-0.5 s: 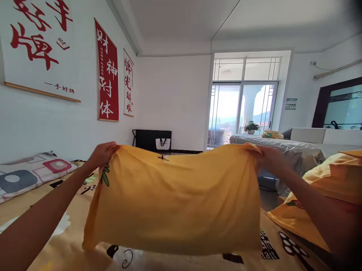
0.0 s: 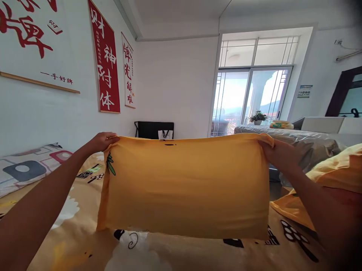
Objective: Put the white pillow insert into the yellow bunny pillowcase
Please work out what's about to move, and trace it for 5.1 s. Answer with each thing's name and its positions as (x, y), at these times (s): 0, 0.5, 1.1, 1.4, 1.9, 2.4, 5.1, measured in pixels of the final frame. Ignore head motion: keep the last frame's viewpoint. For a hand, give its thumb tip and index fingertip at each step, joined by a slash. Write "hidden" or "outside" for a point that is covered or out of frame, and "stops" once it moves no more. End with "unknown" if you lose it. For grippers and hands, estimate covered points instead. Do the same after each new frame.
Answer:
yellow bunny pillowcase: (187, 187) (156, 131) (156, 210) (165, 221) (168, 178) (168, 143) hidden
white pillow insert: hidden hidden (152, 184) (163, 198) hidden hidden hidden
left hand: (122, 139)/(117, 144) (136, 100)/(131, 104) (164, 261)/(172, 252) unknown
right hand: (255, 144)/(258, 149) (214, 147)/(216, 138) (196, 206)/(193, 201) (215, 228)/(212, 223) (201, 185)/(198, 186) (206, 135)/(208, 139) unknown

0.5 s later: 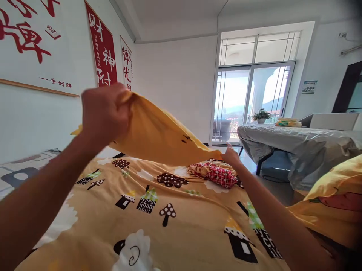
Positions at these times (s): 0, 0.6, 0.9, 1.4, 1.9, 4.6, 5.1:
yellow bunny pillowcase: (156, 135) (158, 223) (168, 234) (171, 186) (170, 148) hidden (174, 247)
white pillow insert: hidden (153, 193) (166, 207) hidden hidden hidden (176, 207)
left hand: (131, 102)/(126, 107) outside unknown
right hand: (219, 150)/(221, 140) (203, 219)/(199, 213) (226, 244)/(221, 237) (207, 194)/(204, 194) (212, 138)/(213, 143) unknown

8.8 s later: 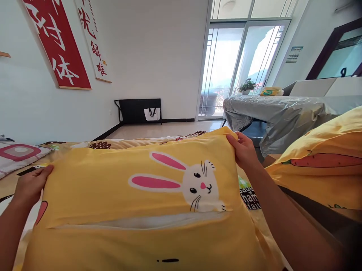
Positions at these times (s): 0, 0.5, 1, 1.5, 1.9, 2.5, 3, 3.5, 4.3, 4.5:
yellow bunny pillowcase: (141, 218) (150, 215) (150, 214) (147, 219) (136, 224) (132, 233) (133, 226) (130, 232) (132, 229) (131, 229)
white pillow insert: (147, 222) (128, 205) (126, 204) (122, 201) (119, 199) (142, 195) (144, 190) stops
right hand: (227, 134)/(231, 140) (222, 136)/(232, 144) (223, 150)/(227, 156) (195, 187)/(192, 175) (191, 179)/(186, 179) (197, 173)/(189, 166) (201, 167)/(194, 165) (199, 167)/(192, 165) (206, 161)/(201, 159) (203, 161)/(198, 157)

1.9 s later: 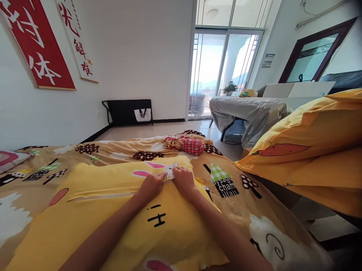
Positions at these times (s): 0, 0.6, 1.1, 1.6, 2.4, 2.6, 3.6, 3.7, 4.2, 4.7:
yellow bunny pillowcase: (124, 218) (120, 226) (122, 221) (119, 226) (121, 223) stops
white pillow insert: (107, 196) (130, 190) (132, 187) (132, 188) (133, 188) (134, 188) (129, 187) (132, 187) (137, 187) (138, 187)
left hand: (159, 179)/(166, 177) (174, 192)/(178, 175) (179, 179)/(179, 177) (181, 180)/(185, 175) (178, 167)/(178, 159) (179, 169)/(177, 159) (185, 170)/(187, 169) (186, 170)/(188, 167) (186, 175)/(191, 170) (184, 171)/(187, 168)
right hand: (176, 174)/(172, 174) (181, 168)/(174, 162) (185, 162)/(179, 161) (183, 162)/(177, 160) (188, 156)/(185, 155) (186, 156)/(183, 154) (186, 156)/(183, 151) (186, 158)/(182, 153) (188, 160)/(183, 157) (188, 161)/(185, 158)

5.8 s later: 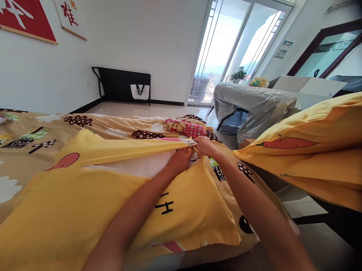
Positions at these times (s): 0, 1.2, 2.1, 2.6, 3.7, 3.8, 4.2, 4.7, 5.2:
yellow bunny pillowcase: (124, 199) (126, 198) (127, 196) (127, 196) (126, 197) (126, 198) (127, 194) (127, 182) (137, 178)
white pillow insert: (143, 166) (141, 166) (140, 165) (141, 166) (140, 167) (139, 167) (135, 171) (131, 164) (124, 175)
left hand: (191, 158)/(195, 152) (191, 155)/(193, 151) (192, 150)/(194, 144) (192, 148)/(196, 146) (188, 147)/(190, 145) (187, 148)/(190, 145) (190, 160)/(193, 160) (191, 153)/(192, 152) (181, 176)/(183, 177)
right hand: (197, 146)/(194, 148) (194, 146)/(192, 148) (197, 145)/(194, 146) (194, 149)/(194, 149) (189, 151)/(189, 153) (189, 152)/(189, 152) (207, 137)/(198, 147) (199, 128)/(197, 129) (199, 126)/(200, 123)

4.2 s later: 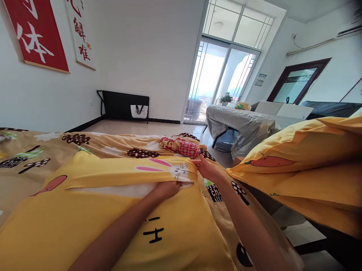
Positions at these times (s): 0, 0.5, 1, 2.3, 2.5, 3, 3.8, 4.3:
yellow bunny pillowcase: (116, 218) (118, 204) (128, 200) (144, 203) (145, 203) (143, 203) (134, 201) (121, 194)
white pillow insert: (127, 191) (123, 184) (116, 196) hidden hidden hidden hidden hidden
left hand: (182, 180)/(185, 180) (182, 172)/(183, 171) (172, 197)/(175, 197) (204, 129)/(200, 132) (199, 134)/(192, 135) (196, 128)/(188, 136) (192, 105)/(188, 112) (208, 115)/(207, 120)
right hand: (197, 156)/(189, 166) (190, 148)/(189, 148) (190, 146)/(191, 143) (203, 133)/(200, 134) (205, 131)/(202, 132) (204, 128)/(201, 135) (194, 167)/(194, 169) (197, 150)/(189, 154)

